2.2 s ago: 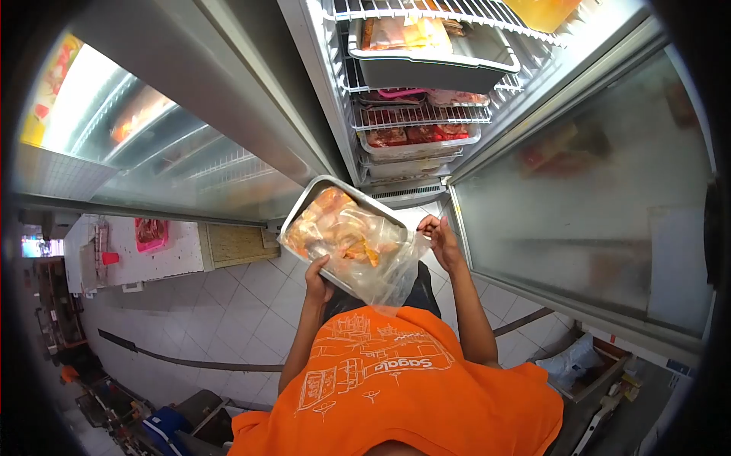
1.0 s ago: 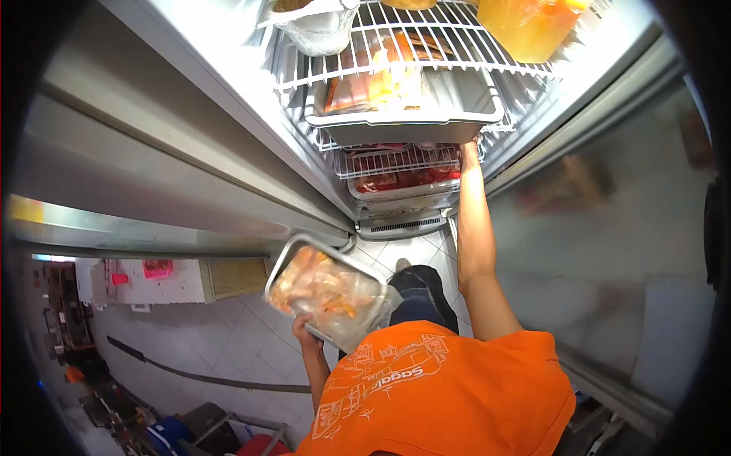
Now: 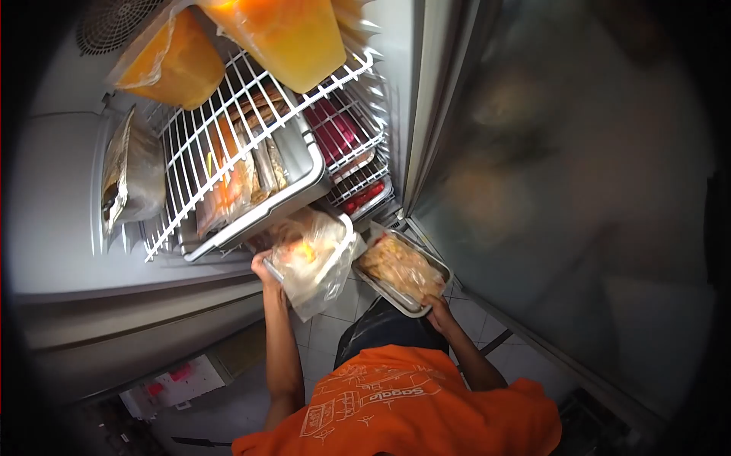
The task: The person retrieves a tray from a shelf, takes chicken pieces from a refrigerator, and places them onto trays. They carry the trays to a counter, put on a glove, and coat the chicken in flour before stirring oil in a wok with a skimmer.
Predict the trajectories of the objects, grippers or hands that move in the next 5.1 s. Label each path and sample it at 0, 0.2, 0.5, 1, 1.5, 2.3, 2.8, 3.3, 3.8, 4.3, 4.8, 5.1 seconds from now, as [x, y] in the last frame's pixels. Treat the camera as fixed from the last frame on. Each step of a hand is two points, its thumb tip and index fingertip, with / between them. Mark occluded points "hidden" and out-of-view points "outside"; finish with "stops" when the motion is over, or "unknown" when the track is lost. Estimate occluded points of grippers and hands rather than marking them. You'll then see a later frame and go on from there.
metal tray of orange chicken in a loose plastic bag: [306, 246] [331, 210] hidden hidden hidden hidden hidden hidden hidden hidden hidden hidden
metal tray of bagged pale chicken: [402, 270] [414, 272] [411, 270] [345, 292] [299, 351] [302, 370] [297, 380] [272, 402] [215, 395] [192, 359] stops
square steel tray of meat with red writing on the wrap: hidden hidden hidden hidden hidden [280, 218] [283, 241] [289, 237] [294, 235] [309, 253] [283, 254] [290, 256]
metal tray of raw chicken wings: hidden hidden hidden hidden hidden [292, 231] [306, 263] [312, 253] [312, 251] [308, 263] [305, 276] [313, 277]
left hand: [265, 246]/[272, 238] [277, 199]/[281, 193] [303, 181]/[297, 180] [306, 315]/[316, 301] [308, 387]/[306, 378] [319, 402]/[318, 398] [309, 407]/[307, 397] [295, 419]/[292, 414] [228, 404]/[225, 394] [205, 370]/[208, 369] [259, 347]/[262, 339] [270, 317]/[273, 306]
right hand: [423, 297]/[422, 280] [432, 301]/[429, 288] [431, 299]/[428, 291] [398, 292]/[396, 292] [276, 231]/[276, 225] [289, 228]/[295, 218] [304, 265]/[306, 257] [313, 256]/[307, 249] [314, 257]/[308, 247] [306, 260]/[301, 251] [304, 282]/[301, 270] [312, 280]/[307, 272]

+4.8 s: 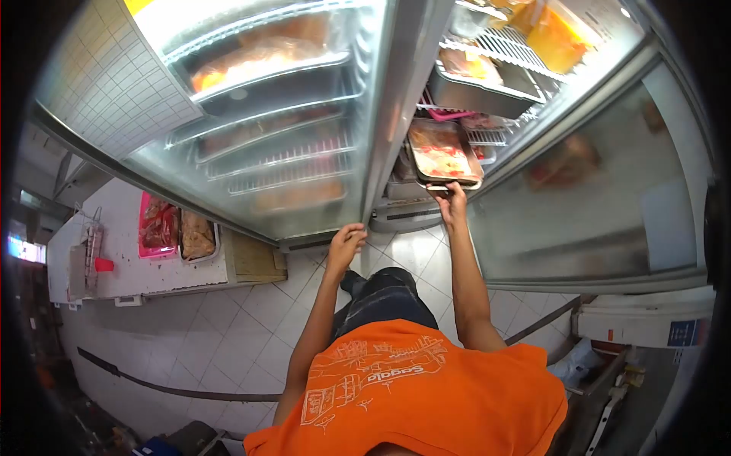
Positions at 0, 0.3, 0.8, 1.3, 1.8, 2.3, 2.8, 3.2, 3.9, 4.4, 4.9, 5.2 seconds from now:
square steel tray of meat with red writing on the wrap: [441, 152] [446, 156] [459, 149] [467, 149] [464, 161] [464, 166] [464, 146] [464, 145] [441, 121] hidden hidden hidden
metal tray of raw chicken wings: [448, 179] [453, 182] [462, 181] [492, 186] [502, 194] [506, 193] [503, 195] [507, 198] [501, 196] [495, 207] [380, 256] [220, 322]
left hand: [361, 229]/[362, 224] [425, 189]/[420, 184] [435, 160]/[432, 165] [443, 162]/[443, 157] [440, 169]/[440, 169] [444, 177]/[444, 176] [444, 158]/[443, 158] [444, 163]/[440, 161] [434, 114]/[430, 107] [460, 187]/[450, 185] [349, 310]/[350, 303] [256, 366]/[253, 361]
right hand: [448, 182]/[442, 174] [455, 184]/[448, 178] [463, 184]/[458, 181] [497, 217]/[495, 210] [511, 232]/[512, 228] [515, 236]/[514, 231] [514, 236]/[510, 230] [517, 237]/[513, 232] [515, 235]/[511, 229] [516, 244]/[511, 237] [417, 228]/[408, 227] [328, 258]/[326, 262]

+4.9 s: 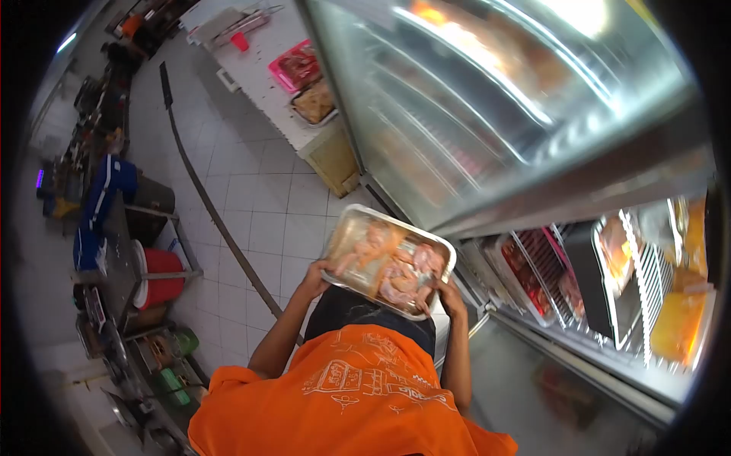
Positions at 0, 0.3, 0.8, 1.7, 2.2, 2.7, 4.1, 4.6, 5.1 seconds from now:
metal tray of raw chicken wings: [387, 261] [250, 169] [222, 70] [270, 51] hidden hidden hidden hidden hidden
clear plastic bin of bagged chicken: hidden hidden hidden [483, 265] [492, 275] [487, 283] [475, 289] [478, 291] [483, 294]
left hand: [330, 263]/[336, 260] [238, 218]/[240, 213] [233, 89]/[233, 87] [292, 240]/[296, 237] [453, 272]/[453, 270] [475, 262]/[474, 260] [457, 293]/[453, 294] [459, 293]/[455, 295] [462, 297]/[466, 303]
right hand: [432, 277]/[429, 269] [359, 219]/[357, 219] [367, 261]/[369, 262] [447, 285]/[444, 284] [510, 294]/[508, 286] [498, 301]/[500, 295] [489, 299]/[508, 305] [488, 304]/[505, 303] [478, 293]/[496, 295]

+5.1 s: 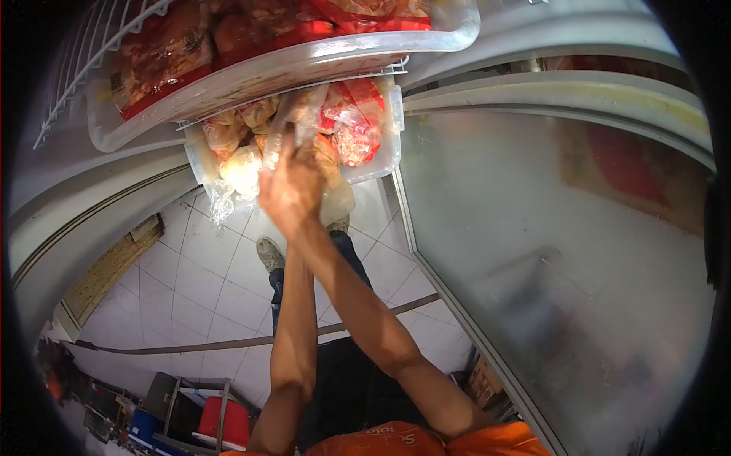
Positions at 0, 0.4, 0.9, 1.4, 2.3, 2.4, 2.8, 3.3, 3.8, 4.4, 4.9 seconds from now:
clear plastic bin of bagged chicken: [297, 142] [297, 147] [295, 144] [293, 145] [293, 143] [292, 142] [297, 137] [311, 137] [306, 138] [294, 116] [294, 116]
clear plastic bag of chicken: [295, 123] [278, 138] [278, 138] [278, 138] [278, 138] [278, 138] [278, 138] [278, 138] hidden hidden hidden
red-printed bag of raw chicken: [354, 128] [354, 128] [353, 119] [349, 120] [348, 141] [349, 145] [458, 269] [403, 373] [380, 364] [374, 411] hidden
fogged glass refrigerator door: [560, 251] [560, 251] [560, 251] [560, 251] [560, 251] [560, 251] [560, 251] [560, 251] [560, 251] [560, 251] [655, 389]
left hand: [286, 184]/[308, 177] [277, 189]/[294, 177] [281, 189]/[292, 175] [284, 189]/[295, 174] [282, 185]/[291, 175] [281, 183]/[289, 172] [268, 167]/[291, 151] [276, 167]/[306, 150] [284, 177]/[297, 146] outside outside
right hand: [275, 163]/[302, 123] [338, 155]/[343, 142] [344, 138]/[374, 131] [340, 137]/[357, 126] [388, 146]/[385, 148] [389, 157]/[390, 163] [469, 312]/[470, 307] [405, 382]/[405, 374] [373, 372]/[374, 371] [380, 421]/[378, 418] [418, 422]/[419, 420]

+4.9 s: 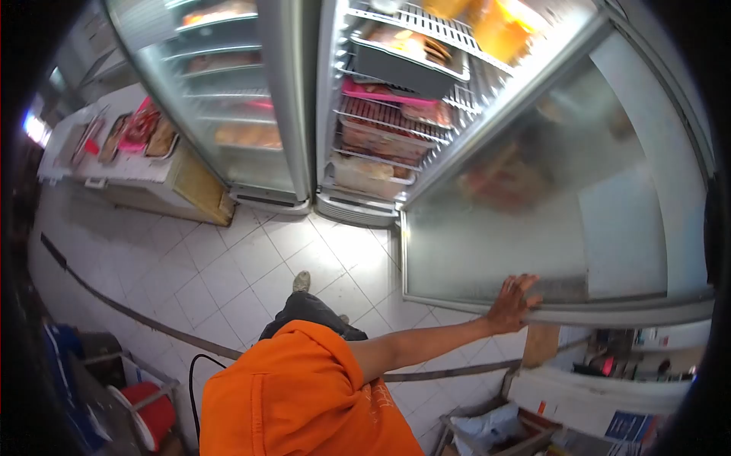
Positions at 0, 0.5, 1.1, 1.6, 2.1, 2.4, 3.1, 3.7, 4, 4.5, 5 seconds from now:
metal tray of raw chicken wings: [115, 137] [115, 137] [115, 137] [115, 137] [115, 137] [115, 137] [98, 181] [114, 319] [106, 371] [104, 404] [102, 406]
red-printed bag of raw chicken: hidden hidden [266, 231] [107, 164] [110, 135] [110, 135] [93, 184] [112, 324] [106, 376] [106, 408] [104, 409]
fogged glass refrigerator door: [548, 205] [518, 170] [391, 113] stops
left hand: [527, 316]/[536, 292] [404, 274]/[397, 243] [184, 233]/[183, 229] [122, 264]/[125, 269] [101, 196]/[102, 198] [108, 158]/[108, 162] [103, 205]/[101, 210] [131, 344]/[131, 349] [120, 387]/[122, 391] [116, 415]/[120, 420] outside
right hand: [404, 388]/[404, 391] [382, 338]/[385, 341] [247, 231]/[255, 231] [94, 145]/[97, 145] [125, 102]/[124, 100] [143, 90]/[146, 90] [94, 151]/[100, 157] [93, 292]/[104, 292] [83, 353]/[92, 349] [84, 391]/[89, 389] [101, 332]/[102, 332]

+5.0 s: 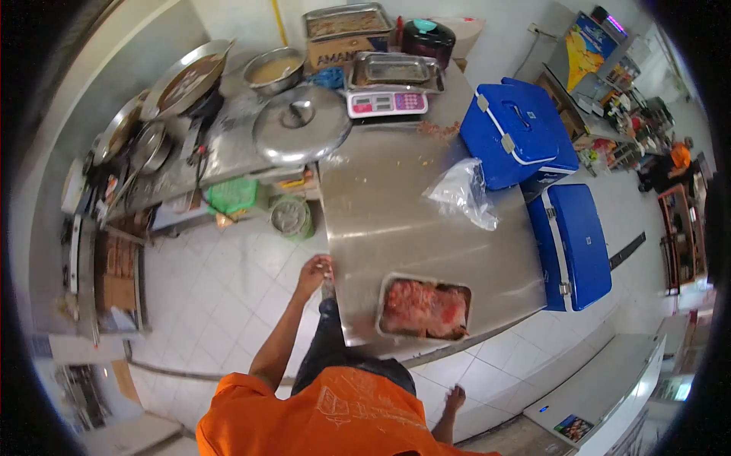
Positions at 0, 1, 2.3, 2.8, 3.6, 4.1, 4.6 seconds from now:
large round steel lid: [302, 124] [297, 151] [435, 199] stops
left hand: [329, 264]/[331, 257] [295, 137]/[300, 138] [382, 367]/[389, 364] [418, 429]/[422, 427] outside outside outside
right hand: [459, 383]/[457, 382] [374, 378]/[373, 376] [345, 438]/[345, 438] [258, 428]/[255, 425] outside outside outside

